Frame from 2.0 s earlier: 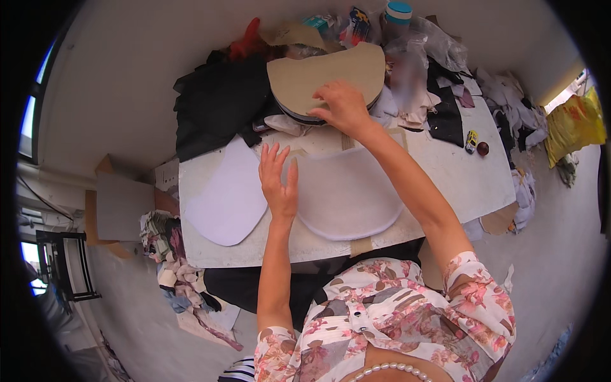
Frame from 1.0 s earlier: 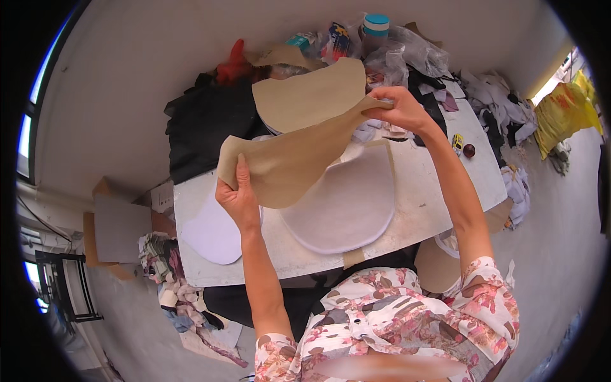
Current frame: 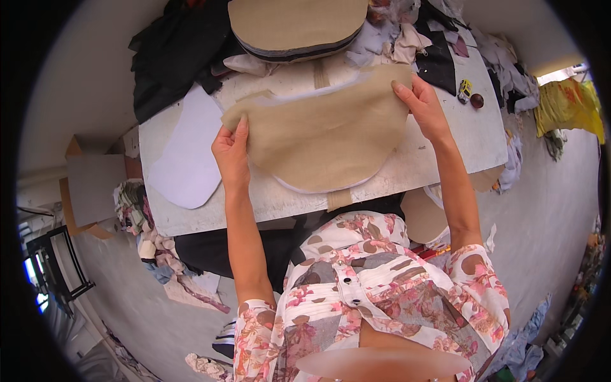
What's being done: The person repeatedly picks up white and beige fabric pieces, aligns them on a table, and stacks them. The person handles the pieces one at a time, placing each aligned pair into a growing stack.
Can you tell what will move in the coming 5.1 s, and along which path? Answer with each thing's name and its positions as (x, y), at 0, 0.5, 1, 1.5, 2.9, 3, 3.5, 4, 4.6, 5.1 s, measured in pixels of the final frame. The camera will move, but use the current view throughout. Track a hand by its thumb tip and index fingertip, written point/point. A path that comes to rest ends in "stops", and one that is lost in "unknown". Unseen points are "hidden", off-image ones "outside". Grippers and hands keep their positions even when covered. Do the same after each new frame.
thin white fabric piece: (188, 156) (188, 156) (188, 156) (188, 156) (231, 159) (243, 175) (232, 210) (313, 183) (322, 138) (321, 139)
left hand: (244, 120)/(247, 114) (249, 110)/(242, 113) (286, 126)/(269, 99) (228, 158)/(223, 142) (182, 211)/(221, 176) (189, 200)/(221, 174) (197, 224)/(198, 211) (219, 155)/(230, 149) (250, 119)/(247, 125) (275, 126)/(259, 100)
right hand: (395, 85)/(387, 81) (376, 87)/(387, 85) (352, 110)/(355, 76) (241, 137)/(241, 132) (257, 198)/(254, 190) (273, 213)/(269, 207) (298, 160)/(289, 146) (392, 108)/(395, 105) (383, 86)/(388, 90) (361, 107)/(364, 71)

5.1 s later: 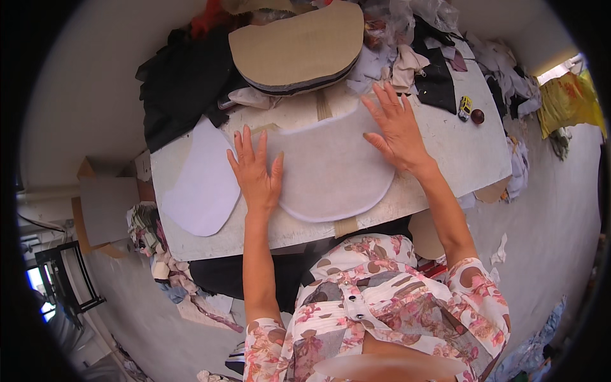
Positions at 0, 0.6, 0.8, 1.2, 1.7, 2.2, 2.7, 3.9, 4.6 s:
beige fabric piece: (298, 48) (298, 48) (297, 39) (302, 100) (285, 115) (318, 165) (324, 169) (336, 166) (336, 166)
left hand: (282, 157)/(266, 133) (269, 148)/(249, 128) (246, 134)/(249, 124) (245, 95)/(249, 93) (209, 121)/(213, 117) (205, 160)/(217, 147) (241, 144)/(252, 146) (290, 162)/(269, 135) (233, 179)/(234, 169)
right hand: (364, 135)/(364, 99) (288, 76)/(294, 67) (280, 68)/(281, 64) (310, 117)/(296, 105) (371, 68)/(369, 59) (427, 97)/(409, 92) (394, 112)/(385, 114) (345, 105)/(348, 91) (277, 63)/(280, 60)

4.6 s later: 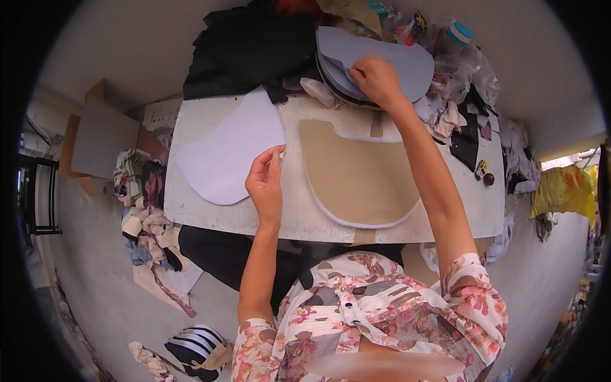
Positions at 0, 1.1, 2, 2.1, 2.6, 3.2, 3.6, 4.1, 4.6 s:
grey-blue fabric piece: (374, 65) (354, 117) (373, 184) (369, 183) (363, 180) (373, 177) stops
left hand: (278, 155)/(281, 147) (310, 88)/(308, 78) (288, 141)/(296, 135) (293, 136)/(300, 135) (311, 130)/(297, 142) (330, 162)/(324, 133) (327, 165)/(318, 132) (325, 173)/(316, 140) (326, 175)/(315, 144)
right hand: (353, 72)/(355, 71) (413, 103)/(407, 86) (448, 161)/(438, 152) (441, 158)/(432, 151) (417, 154)/(425, 159) (392, 165)/(404, 137) (474, 112)/(474, 109) (458, 63)/(453, 52) (445, 61)/(445, 58)

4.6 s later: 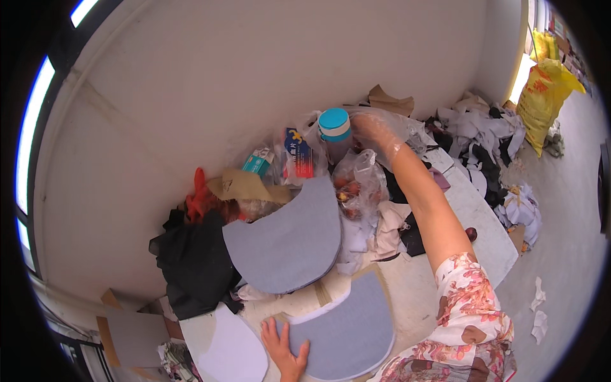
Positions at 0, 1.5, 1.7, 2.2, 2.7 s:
handful of red plums: hidden hidden hidden (419, 129) (395, 307)
left hand: (310, 342)/(287, 324) (311, 342)/(289, 324) (312, 341)/(290, 324) (308, 341)/(287, 323) (327, 353)/(334, 332)
right hand: (358, 138)/(358, 134) (360, 128)/(357, 121) (363, 125)/(359, 117) (413, 141)/(412, 128) (390, 323)/(377, 300)

